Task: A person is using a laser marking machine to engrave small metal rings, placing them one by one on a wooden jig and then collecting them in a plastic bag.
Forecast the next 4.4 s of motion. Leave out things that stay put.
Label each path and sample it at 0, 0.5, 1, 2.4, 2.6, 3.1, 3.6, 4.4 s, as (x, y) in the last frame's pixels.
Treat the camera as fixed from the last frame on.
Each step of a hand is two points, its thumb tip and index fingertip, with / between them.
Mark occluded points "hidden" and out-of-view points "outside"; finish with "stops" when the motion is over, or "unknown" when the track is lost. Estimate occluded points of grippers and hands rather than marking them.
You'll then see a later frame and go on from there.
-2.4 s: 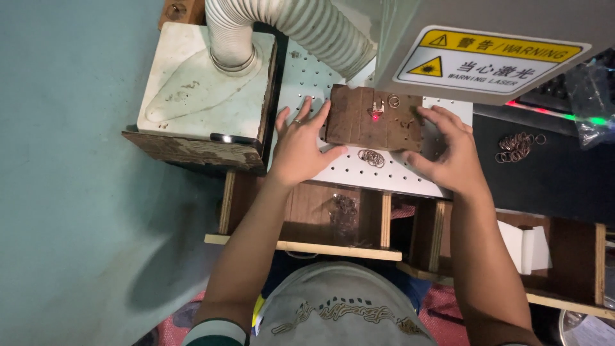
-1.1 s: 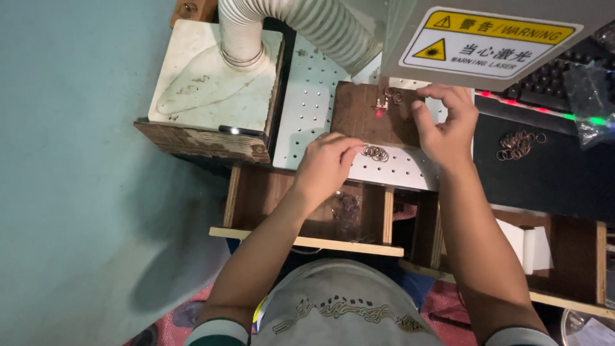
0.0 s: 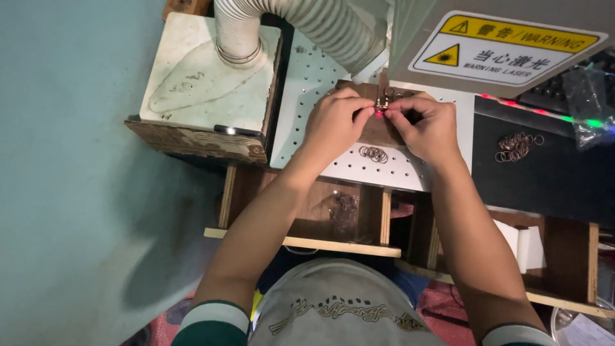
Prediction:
small copper ring: (380, 111) (380, 112) (380, 112) (380, 112) (380, 112) (380, 112) (391, 89) hidden
left hand: (369, 109)/(372, 106) (374, 108)/(375, 107) (348, 148)/(333, 97) (347, 145)/(334, 100) (346, 144)/(334, 100) (346, 140)/(336, 94) (378, 158)/(376, 154) (361, 129)/(367, 126)
right hand: (391, 111)/(388, 106) (388, 111)/(388, 108) (403, 150)/(418, 113) (401, 151)/(417, 115) (401, 151)/(417, 116) (405, 113)/(407, 97) (396, 94)/(393, 91) (373, 135)/(380, 130)

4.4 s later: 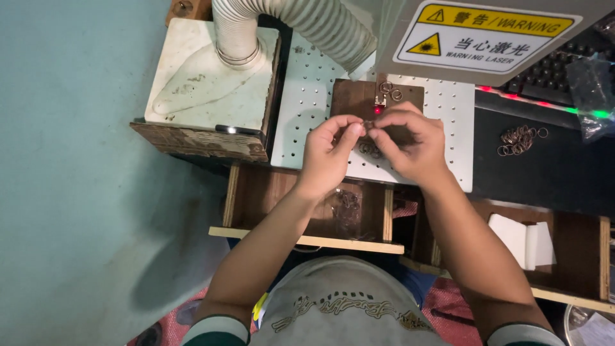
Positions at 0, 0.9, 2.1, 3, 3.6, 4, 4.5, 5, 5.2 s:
small copper ring: (368, 126) (382, 108) stops
left hand: (358, 125)/(364, 123) (362, 133)/(356, 110) (375, 108)/(374, 108) (348, 142)/(332, 99) stops
right hand: (370, 131)/(376, 126) (389, 107)/(394, 102) (389, 107)/(388, 105) (402, 147)/(417, 108) stops

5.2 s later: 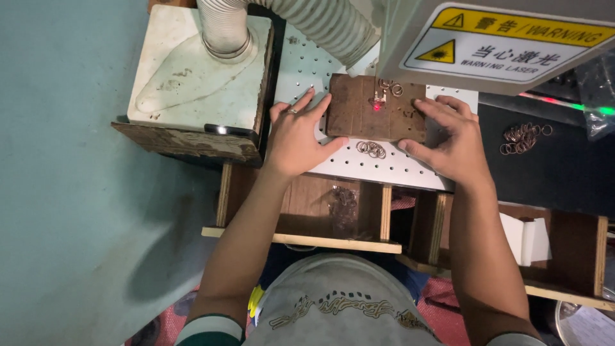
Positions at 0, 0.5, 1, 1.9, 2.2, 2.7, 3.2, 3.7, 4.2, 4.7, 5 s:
small copper ring: (377, 107) (377, 107) (377, 107) (392, 163) (417, 224) (416, 229) (407, 98) (398, 82) hidden hidden hidden
small copper ring: hidden hidden hidden hidden hidden hidden hidden (379, 149) (380, 119) (387, 113) (379, 106)
left hand: (345, 142)/(329, 96) (347, 142)/(328, 95) (345, 143)/(327, 93) (386, 169)/(391, 156) (411, 229)/(415, 217) (413, 237)/(411, 223) (363, 144)/(361, 124) (366, 158)/(369, 162) (372, 123)/(375, 118) (379, 117)/(381, 112) (367, 113)/(367, 103)
right hand: (400, 146)/(417, 103) (400, 147)/(422, 97) (428, 106)/(439, 84) (395, 166)/(400, 165) (424, 229)/(466, 235) (423, 234)/(454, 223) (407, 96)/(407, 93) (407, 80)/(406, 82) (384, 123)/(386, 113) (383, 113)/(395, 111) (386, 111)/(382, 109)

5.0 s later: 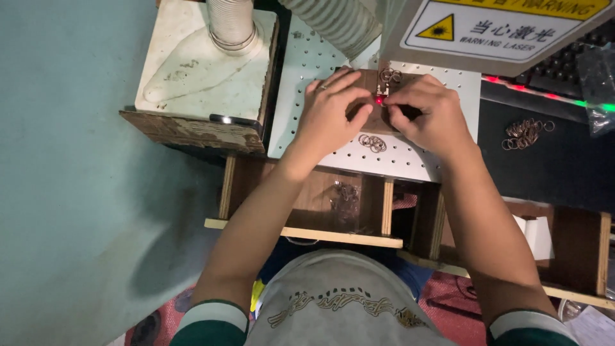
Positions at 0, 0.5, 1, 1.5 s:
left hand: (369, 106)/(370, 97) (369, 103)/(370, 99) (373, 99)/(373, 98) (359, 122)/(335, 76)
right hand: (389, 104)/(384, 103) (390, 98)/(391, 95) (390, 97)/(387, 94) (402, 133)/(427, 84)

